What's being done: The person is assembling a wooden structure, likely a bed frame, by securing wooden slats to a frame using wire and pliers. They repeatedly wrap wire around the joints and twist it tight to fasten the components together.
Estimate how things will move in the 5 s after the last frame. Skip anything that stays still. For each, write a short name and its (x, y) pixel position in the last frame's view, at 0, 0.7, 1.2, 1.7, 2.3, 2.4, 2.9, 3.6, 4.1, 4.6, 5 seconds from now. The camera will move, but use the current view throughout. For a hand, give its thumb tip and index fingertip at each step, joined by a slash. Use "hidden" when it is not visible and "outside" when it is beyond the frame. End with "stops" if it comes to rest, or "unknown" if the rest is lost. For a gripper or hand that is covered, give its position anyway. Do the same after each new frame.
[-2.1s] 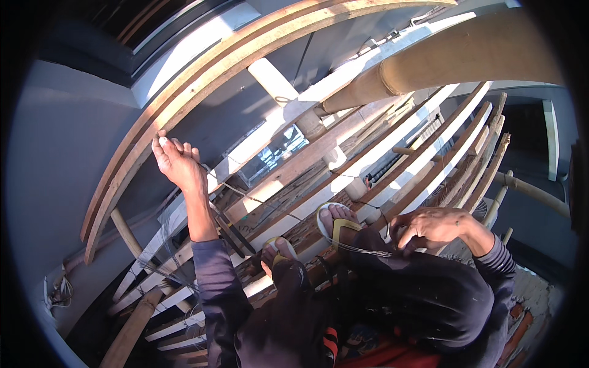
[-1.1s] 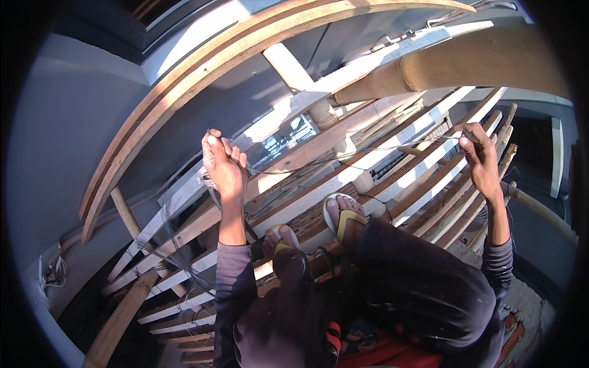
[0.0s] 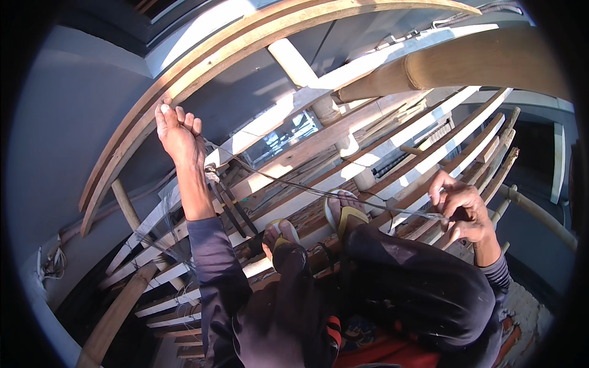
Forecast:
length of grey tie wire: (315, 191) (333, 154) (312, 165) (307, 163) (262, 148) (253, 170) (225, 211) (269, 195) (227, 244) (284, 218) (353, 138)
left hand: (170, 103)/(177, 97) (198, 125)/(200, 121) (181, 131)/(188, 118) (207, 128)/(214, 111) (116, 144)/(118, 130) (108, 142)/(109, 132) (77, 120)/(81, 107) (111, 169)/(111, 163) (102, 168)/(104, 162) (103, 135)/(105, 132) (152, 124)/(159, 121)
right hand: (445, 235)/(442, 223) (463, 180)/(459, 182) (421, 193)/(418, 190) (411, 189)/(405, 182) (423, 172)/(412, 161) (408, 209)/(391, 202) (423, 241)/(402, 248) (480, 213)/(469, 197) (411, 239)/(404, 237) (411, 217)/(403, 215) (472, 159)/(467, 151)

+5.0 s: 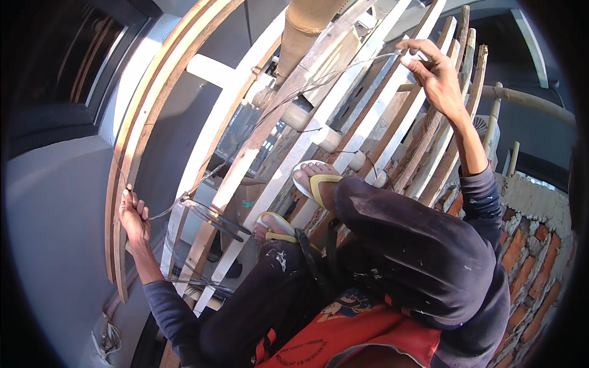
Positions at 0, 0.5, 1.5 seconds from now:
length of grey tie wire: (267, 117) (216, 155) (261, 155)
left hand: (121, 191)/(125, 185) (110, 206)/(110, 201) (109, 193)/(112, 188)
right hand: (407, 71)/(398, 65) (387, 89)/(375, 100) (382, 131)/(381, 131)

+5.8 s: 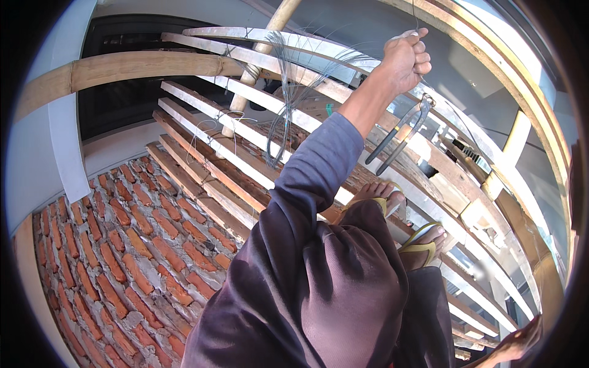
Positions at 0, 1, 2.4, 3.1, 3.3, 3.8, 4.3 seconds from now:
length of grey tie wire: (469, 170) (453, 204) (472, 211) (471, 225) (462, 231) (469, 226) (467, 263)
left hand: (413, 31)/(420, 31) (360, 8)/(373, 12) (410, 41)/(420, 41) (460, 45)/(464, 50) (439, 49)/(446, 54) (491, 133)/(498, 135) (484, 212)/(485, 214)

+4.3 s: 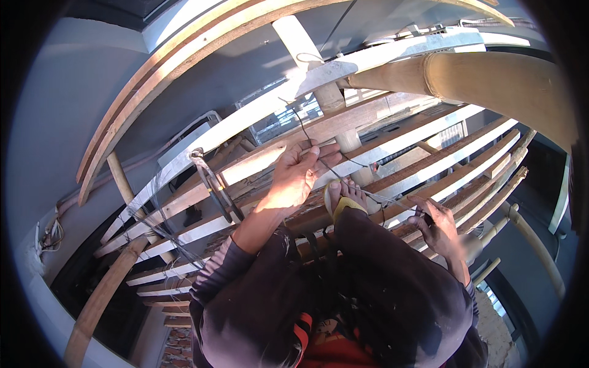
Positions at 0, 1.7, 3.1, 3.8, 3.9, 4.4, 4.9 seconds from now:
length of grey tie wire: (364, 191) (393, 156) (393, 143) (394, 144) (384, 148) (367, 141) (381, 143)
left hand: (317, 147)/(327, 141) (321, 123)/(320, 124) (314, 126)/(313, 126) (323, 116)/(316, 118) (326, 118)/(318, 119) (341, 121)/(334, 117) (331, 120)/(329, 116)
right hand: (414, 217)/(411, 200) (406, 168)/(403, 174) (406, 156)/(403, 150) (409, 155)/(411, 149) (396, 155)/(397, 150) (374, 144)/(369, 138) (393, 157)/(391, 148)

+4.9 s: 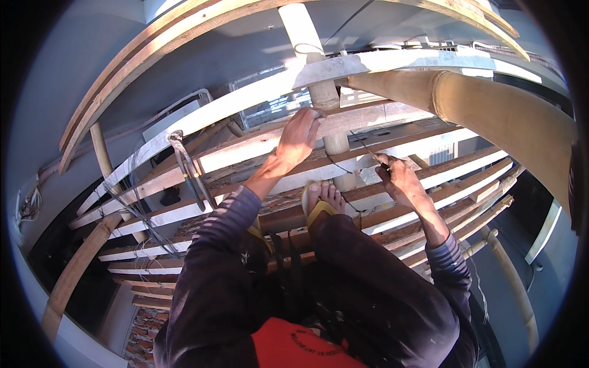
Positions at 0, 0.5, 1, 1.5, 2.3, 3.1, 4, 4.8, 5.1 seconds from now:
length of grey tie wire: (370, 152) (353, 149) (349, 148) (348, 154) (342, 149) (347, 153) (360, 178) (380, 169) (374, 171)
left hand: (321, 120)/(319, 116) (324, 126)/(328, 122) (336, 140)/(340, 133) (337, 141)/(342, 133) (334, 137)/(336, 127) (331, 132)/(341, 128) (336, 136)/(341, 122) (341, 125)/(342, 119) (337, 127)/(337, 119)
right hand: (379, 168)/(379, 159) (357, 158)/(353, 149) (353, 160)/(347, 152) (352, 167)/(346, 157) (347, 157)/(341, 152) (350, 159)/(342, 154) (350, 138)/(351, 134) (339, 141)/(342, 138) (337, 139)/(340, 142)

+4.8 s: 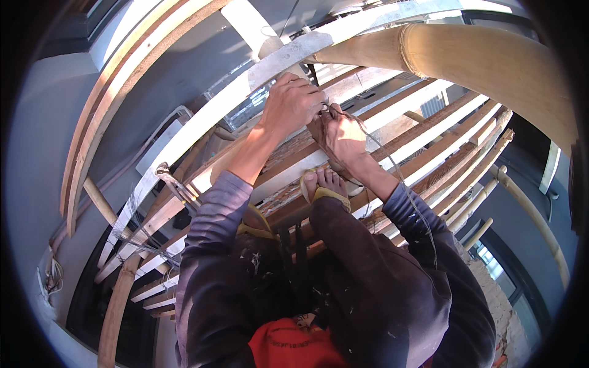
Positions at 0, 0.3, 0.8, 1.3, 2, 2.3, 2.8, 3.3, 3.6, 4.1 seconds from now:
length of grey tie wire: (373, 140) (367, 144) (361, 126) (346, 119) (337, 105) (333, 127) (322, 122) (322, 121) (324, 116) (329, 117)
left hand: (321, 106)/(319, 100) (317, 110)/(315, 102) (310, 127)/(321, 135) (323, 118)/(328, 123) (321, 114)/(324, 121) (319, 108)/(323, 113) (314, 130)/(320, 129) (316, 115)/(326, 116) (325, 111)/(329, 118) (344, 108)/(341, 117)
right hand: (324, 122)/(326, 118) (322, 121)/(326, 123) (326, 110)/(321, 121) (344, 123)/(343, 125) (346, 115)/(346, 102) (339, 138)/(335, 132) (334, 148)/(330, 135) (337, 142)/(330, 132) (347, 148)/(336, 138) (278, 180)/(255, 167)

